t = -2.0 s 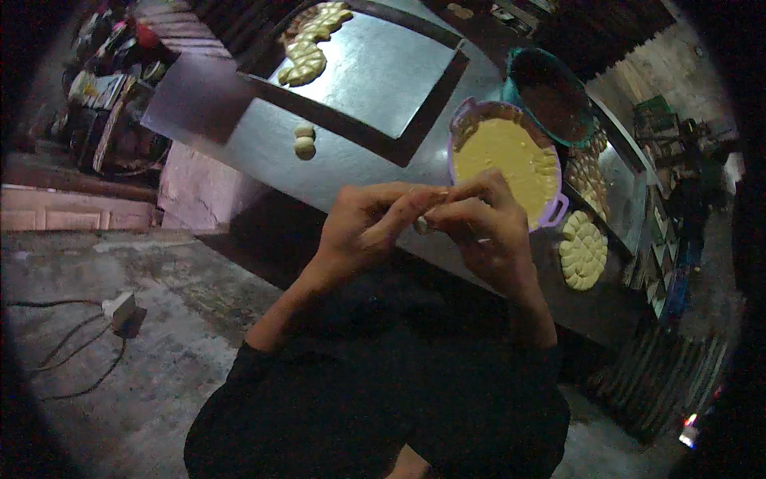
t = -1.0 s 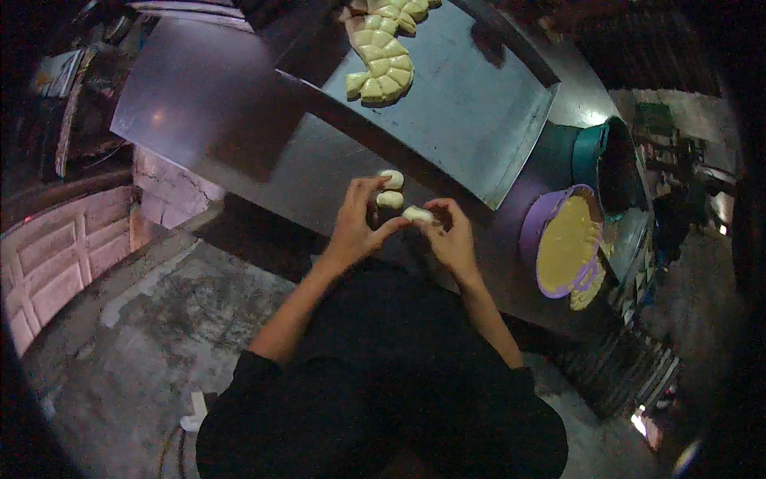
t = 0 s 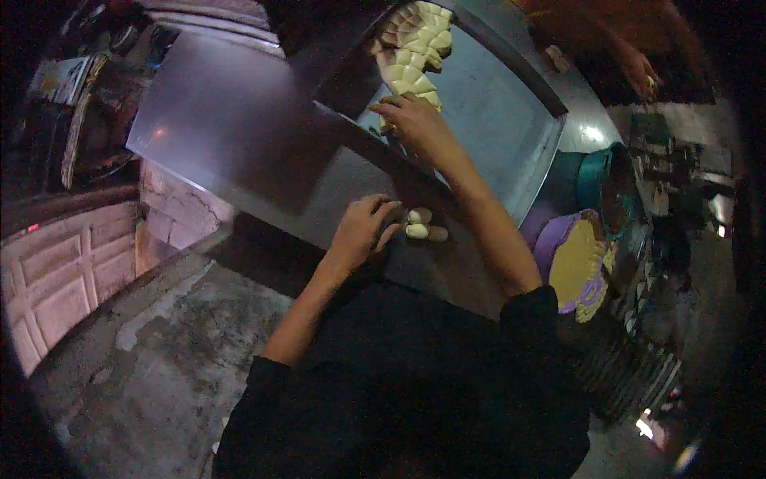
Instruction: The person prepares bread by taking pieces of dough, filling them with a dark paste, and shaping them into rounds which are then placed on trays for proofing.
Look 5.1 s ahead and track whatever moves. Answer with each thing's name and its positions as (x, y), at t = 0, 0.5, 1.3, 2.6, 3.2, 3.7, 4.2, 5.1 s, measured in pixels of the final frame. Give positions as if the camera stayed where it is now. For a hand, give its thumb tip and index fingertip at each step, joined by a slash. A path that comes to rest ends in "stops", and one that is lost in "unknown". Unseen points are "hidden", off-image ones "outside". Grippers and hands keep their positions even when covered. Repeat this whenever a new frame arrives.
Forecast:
pale dough piece: (388, 121) (431, 236) (582, 345) (614, 224) (603, 204) (614, 266) (604, 337) (547, 354)
left hand: (394, 228)/(397, 203) (416, 227)/(424, 210) (549, 296)/(554, 276) (595, 257)/(593, 219) (569, 213)/(568, 206) (606, 253)/(605, 252) (602, 338)/(606, 312) (538, 337)/(541, 319)
right hand: (396, 128)/(386, 117) (461, 252)/(461, 249) (581, 349)/(592, 337) (618, 230)/(624, 214) (613, 200)/(607, 192) (605, 288)/(617, 262) (587, 346)/(603, 343) (533, 369)/(554, 356)

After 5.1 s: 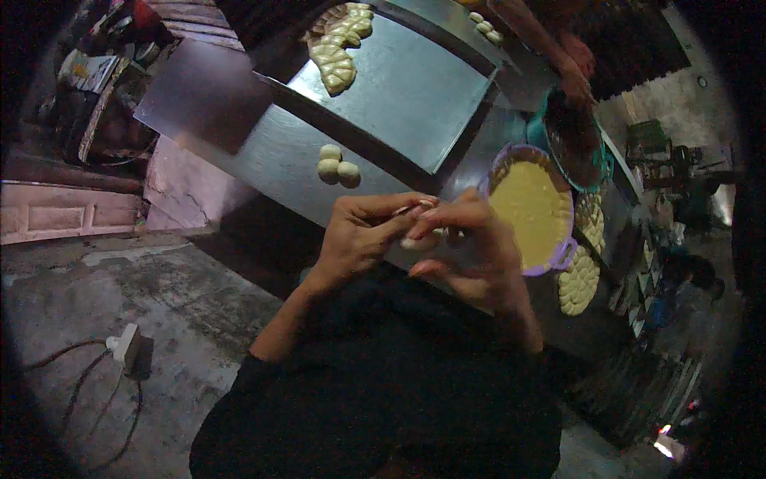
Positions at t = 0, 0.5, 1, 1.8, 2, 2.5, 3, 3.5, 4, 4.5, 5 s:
pale dough piece: (426, 228) (336, 201) (354, 158) (348, 157) stops
pale dough piece: (456, 235) (456, 235) (456, 235) (447, 230) (457, 245) (498, 208) (529, 179) (550, 156) (534, 176) (547, 261) (514, 332)
left hand: (418, 216)/(428, 202) (345, 197)/(348, 189) (329, 185)/(346, 145) (411, 224)/(414, 212) (446, 235)/(447, 226) (525, 299)/(552, 256) (499, 175)/(502, 164) (493, 152)/(501, 159) (506, 155)/(518, 172) (542, 280)/(550, 243) (518, 304)/(518, 292)
right hand: (417, 262)/(425, 217) (333, 209)/(352, 185) (352, 177)/(362, 150) (443, 233)/(450, 234) (455, 251)/(467, 239) (529, 257)/(546, 217) (555, 138)/(556, 132) (562, 137)/(548, 146) (553, 179)/(558, 156) (537, 287)/(555, 264) (521, 345)/(530, 338)

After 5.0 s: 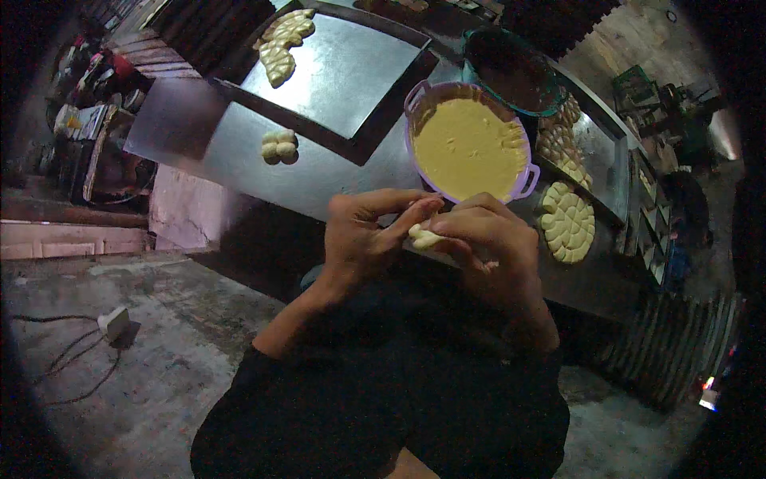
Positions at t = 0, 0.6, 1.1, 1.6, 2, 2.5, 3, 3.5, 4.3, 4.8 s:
pale dough piece: (425, 236) (345, 211) (307, 170) (301, 145) (304, 146) stops
pale dough piece: hidden hidden hidden hidden (295, 81) (328, 125) (448, 150) (388, 70) (495, 81) (398, 93)
left hand: (425, 203)/(432, 197) (341, 191)/(361, 194) (275, 162)/(283, 154) (258, 135)/(266, 132) (259, 127)/(264, 122) (317, 124)/(337, 132) (405, 158)/(423, 115) (384, 82)/(400, 58) (390, 79)/(404, 82) (364, 79)/(390, 92)
right hand: (438, 250)/(432, 228) (351, 230)/(337, 182) (310, 175)/(320, 163) (307, 122)/(313, 118) (283, 82)/(300, 79) (339, 134)/(331, 97) (442, 161)/(455, 138) (401, 75)/(427, 61) (499, 63)/(496, 72) (415, 99)/(420, 79)

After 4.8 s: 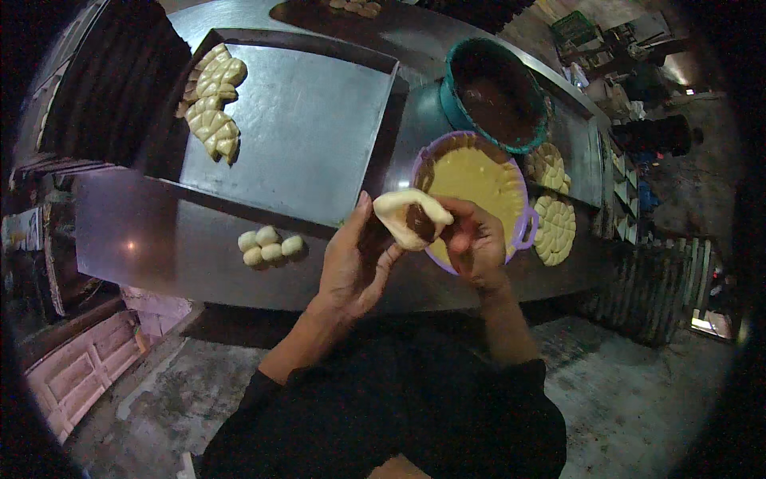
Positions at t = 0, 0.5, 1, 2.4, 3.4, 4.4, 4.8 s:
pale dough piece: (412, 217) (468, 317) (476, 367) (283, 234) hidden (287, 232) (287, 232)
pale dough piece: hidden hidden hidden hidden (282, 270) (451, 233) (450, 175)
left hand: (361, 199)/(390, 199) (475, 325)/(473, 285) (476, 368)/(474, 345) (283, 255)/(277, 223) (271, 246)/(295, 240) (463, 276)/(436, 186) (393, 175)/(400, 165)
right hand: (441, 237)/(435, 195) (477, 337)/(480, 329) (486, 362)/(490, 368) (299, 255)/(284, 222) (299, 280)/(287, 261) (482, 235)/(476, 187) (468, 103)/(469, 107)

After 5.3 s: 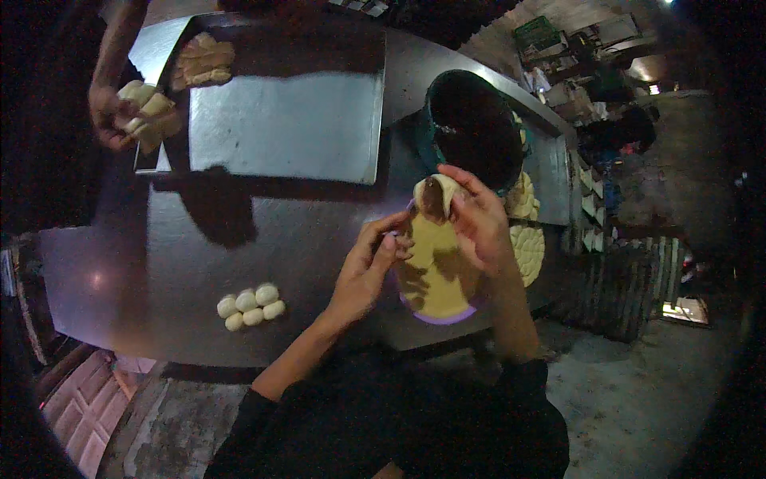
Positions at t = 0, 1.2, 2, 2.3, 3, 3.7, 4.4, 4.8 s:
pale dough piece: (436, 196) (498, 385) (451, 431) (383, 429) (307, 311) (292, 302) stops
pale dough piece: hidden hidden hidden (178, 273) (178, 273) (172, 270) (482, 389) (510, 410)
left hand: (388, 233)/(405, 224) (502, 401)/(486, 359) (448, 426)/(446, 404) (373, 406)/(372, 384) (269, 326)/(265, 309) (177, 314)/(154, 292) (451, 380)/(443, 351) (478, 406)/(483, 360)
right hand: (464, 183)/(445, 170) (490, 384)/(498, 378) (452, 423)/(456, 423) (392, 438)/(382, 428) (308, 317)/(313, 299) (180, 269)/(188, 245) (455, 351)/(465, 336) (480, 372)/(490, 325)

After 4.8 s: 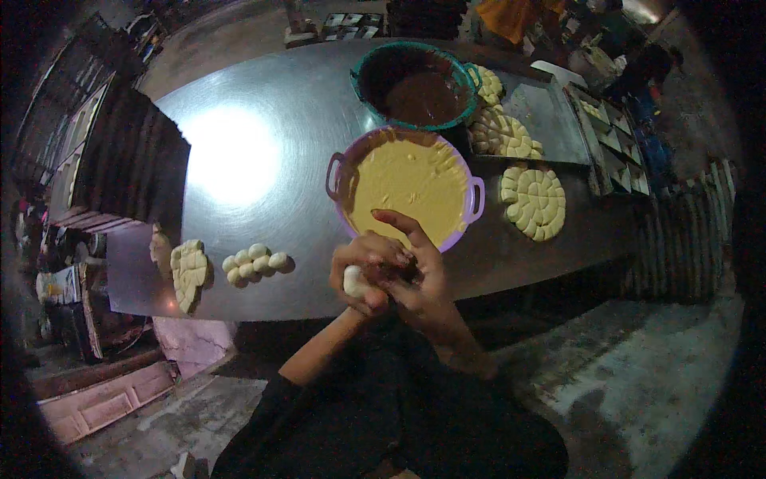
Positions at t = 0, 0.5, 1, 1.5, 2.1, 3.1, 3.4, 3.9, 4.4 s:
pale dough piece: (261, 263) (261, 263) (261, 263) (261, 263) (261, 263) (261, 263) (261, 263) (281, 263) (212, 264)
pale dough piece: (257, 251) (257, 251) (257, 251) (257, 251) (257, 251) (257, 251) (257, 251) (278, 251) (215, 251)
pale dough piece: (279, 260) (279, 260) (279, 260) (279, 260) (279, 260) (279, 260) (279, 260) (291, 261) (257, 271)
pale dough piece: (357, 281) (340, 165) (334, 110) (299, 186) (328, 371) (206, 280) (250, 270) (267, 247) (245, 255)
left hand: (374, 312)/(373, 249) (332, 177)/(318, 151) (314, 158)/(329, 150) (322, 217)/(334, 188) (334, 317)/(348, 302) (235, 276)/(248, 273) (242, 268)/(242, 257) (272, 273)/(272, 243) (254, 281)/(238, 254)
right hand: (375, 266)/(382, 212) (393, 105)/(392, 100) (372, 101)/(364, 104) (357, 216)/(338, 177) (364, 350)/(351, 351) (233, 297)/(226, 267) (273, 275)/(279, 259) (290, 267)/(272, 231) (270, 280)/(246, 255)

